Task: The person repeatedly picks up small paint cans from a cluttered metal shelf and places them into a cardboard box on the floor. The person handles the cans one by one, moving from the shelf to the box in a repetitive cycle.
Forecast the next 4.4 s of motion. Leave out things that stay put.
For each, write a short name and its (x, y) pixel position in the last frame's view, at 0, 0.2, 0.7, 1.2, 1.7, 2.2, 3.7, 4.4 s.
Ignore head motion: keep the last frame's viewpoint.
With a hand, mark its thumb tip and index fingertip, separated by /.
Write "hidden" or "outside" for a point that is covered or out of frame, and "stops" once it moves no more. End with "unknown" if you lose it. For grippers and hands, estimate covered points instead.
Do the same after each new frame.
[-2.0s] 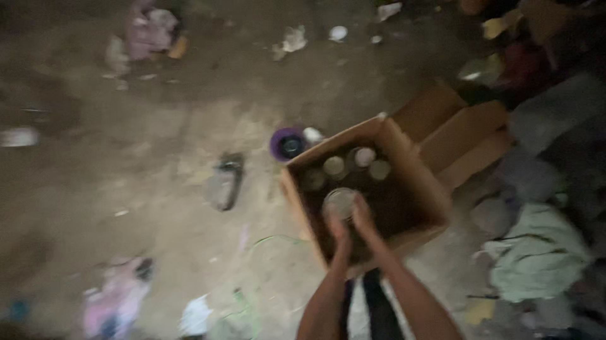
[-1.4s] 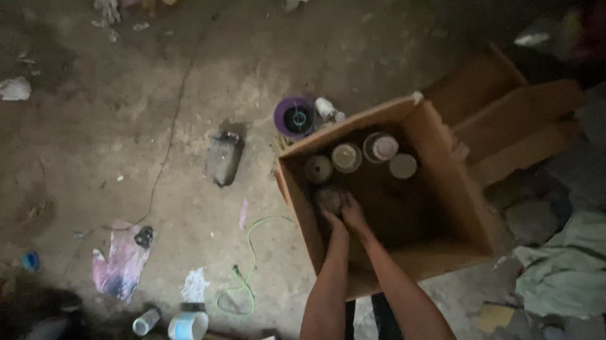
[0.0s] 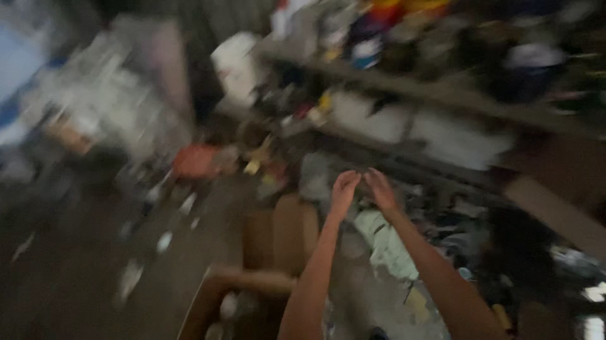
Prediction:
dark blue can with white lid: (532, 70) (532, 70) (537, 87) (525, 84) (485, 95) (305, 210) outside outside
left hand: (357, 178)/(353, 173) (427, 155)/(421, 147) (542, 95)/(518, 81) (535, 102)/(501, 73) (489, 118)/(459, 90) (301, 220)/(285, 219) outside outside
right hand: (371, 175)/(372, 168) (464, 143)/(469, 136) (519, 117)/(547, 103) (532, 112)/(539, 102) (500, 94)/(503, 87) (323, 201)/(313, 202) (238, 333)/(241, 332) outside/(253, 333)

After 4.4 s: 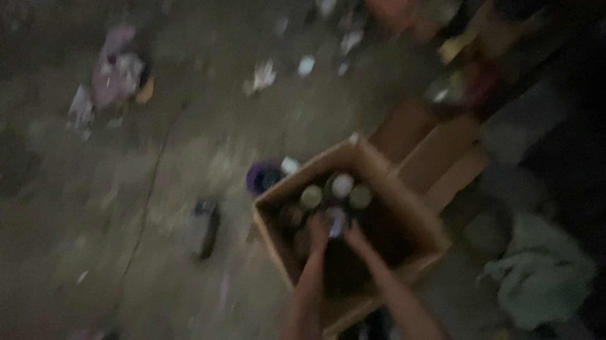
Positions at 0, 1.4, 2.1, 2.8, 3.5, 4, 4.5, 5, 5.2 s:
olive paint-streaked can: hidden hidden hidden outside (344, 250) (322, 259) (316, 270) (322, 267) (322, 267)

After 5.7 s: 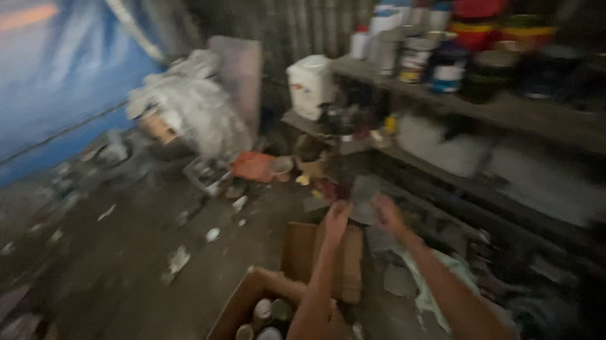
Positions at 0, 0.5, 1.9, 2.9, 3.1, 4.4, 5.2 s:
dark can with brass lid and white drip: outside outside (434, 136) (297, 335) outside (297, 339) outside
left hand: (350, 203)/(349, 201) (500, 129)/(493, 118) (429, 139)/(408, 136) (285, 331)/(281, 332) (287, 338)/(281, 339) outside/(280, 335) (367, 196)/(362, 192)
right hand: (374, 198)/(376, 195) (601, 109)/outside (467, 134)/(462, 125) (289, 313)/(289, 318) (285, 322)/(285, 324) (291, 327)/(288, 323) (395, 185)/(389, 183)

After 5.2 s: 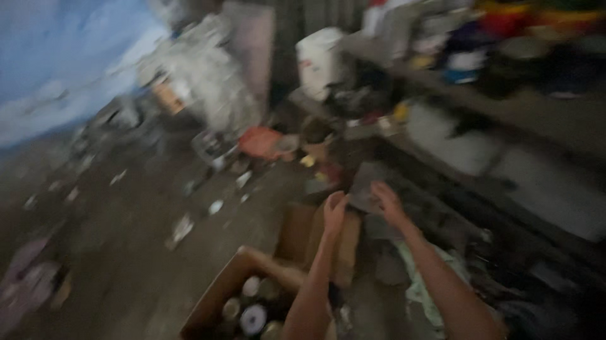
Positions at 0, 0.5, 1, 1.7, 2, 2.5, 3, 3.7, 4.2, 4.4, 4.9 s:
dark green can with gray lid: hidden outside outside (561, 120) (397, 164) (256, 268) (279, 290) (287, 299) (282, 296) stops
left hand: (346, 197)/(343, 191) (580, 137)/(573, 126) outside (541, 111)/(523, 105) (377, 165)/(367, 158) (241, 275)/(242, 268) (267, 290)/(268, 287) (275, 307)/(275, 302) (271, 300)/(268, 295) (270, 289)/(268, 291) (345, 208)/(344, 203)
right hand: (376, 188)/(371, 184) outside outside outside/(590, 120) (418, 161)/(412, 158) (265, 256)/(265, 258) (280, 278)/(285, 285) (292, 299)/(295, 286) (288, 304)/(293, 289) (283, 296)/(291, 281) (389, 195)/(389, 193)

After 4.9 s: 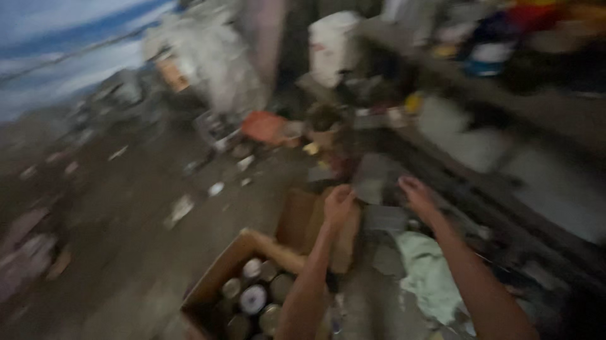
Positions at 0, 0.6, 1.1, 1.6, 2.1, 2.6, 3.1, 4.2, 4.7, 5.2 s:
dark green can with gray lid: (281, 287) (281, 287) (281, 287) (281, 287) (281, 287) (281, 287) (281, 287) (276, 275) (280, 270) (271, 260)
green can with shiny gold lid: outside outside outside outside (329, 200) (267, 267) (285, 277) (294, 284) (293, 279) (295, 274)
left hand: (353, 192)/(353, 188) outside outside (590, 139)/(573, 141) (305, 196)/(309, 189) (259, 271)/(259, 263) (279, 278)/(276, 274) (273, 283)/(270, 274) (286, 273)/(285, 265) (279, 281)/(277, 267)
right hand: (401, 180)/(400, 178) outside outside outside (353, 186)/(336, 181) (263, 250)/(270, 249) (275, 268)/(283, 278) (280, 281)/(296, 272) (279, 279)/(295, 274) (281, 273)/(296, 267)

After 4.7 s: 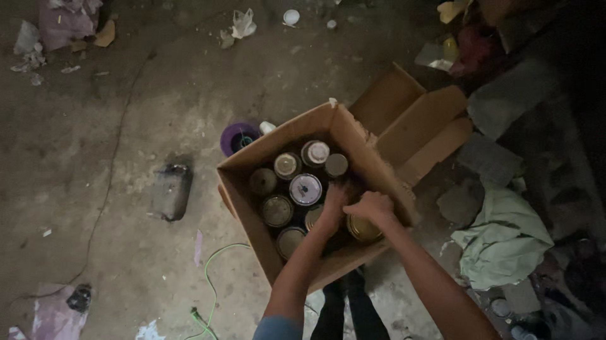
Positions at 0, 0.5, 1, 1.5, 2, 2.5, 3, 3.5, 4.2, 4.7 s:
dark green can with gray lid: (347, 192) (347, 185) (344, 181) (342, 205) (342, 205) (342, 205) (342, 205) (342, 205) (342, 205) hidden
green can with shiny gold lid: (366, 223) (371, 217) (369, 215) (365, 228) (362, 230) (362, 224) (365, 225) (354, 228) (364, 249) hidden
left hand: (349, 192)/(352, 182) (340, 204)/(344, 187) (339, 202)/(343, 189) (337, 216)/(344, 197) (348, 216)/(342, 218) (366, 222)/(362, 212) (365, 229)/(354, 217) (335, 209)/(328, 202) (370, 203)/(368, 193) outside
right hand: (345, 210)/(367, 209) (351, 203)/(371, 200) (349, 201)/(371, 201) (347, 210)/(367, 216) (344, 205)/(358, 200) (348, 205)/(361, 199) (359, 203)/(374, 196) (338, 200)/(339, 190) (376, 201)/(379, 188) outside

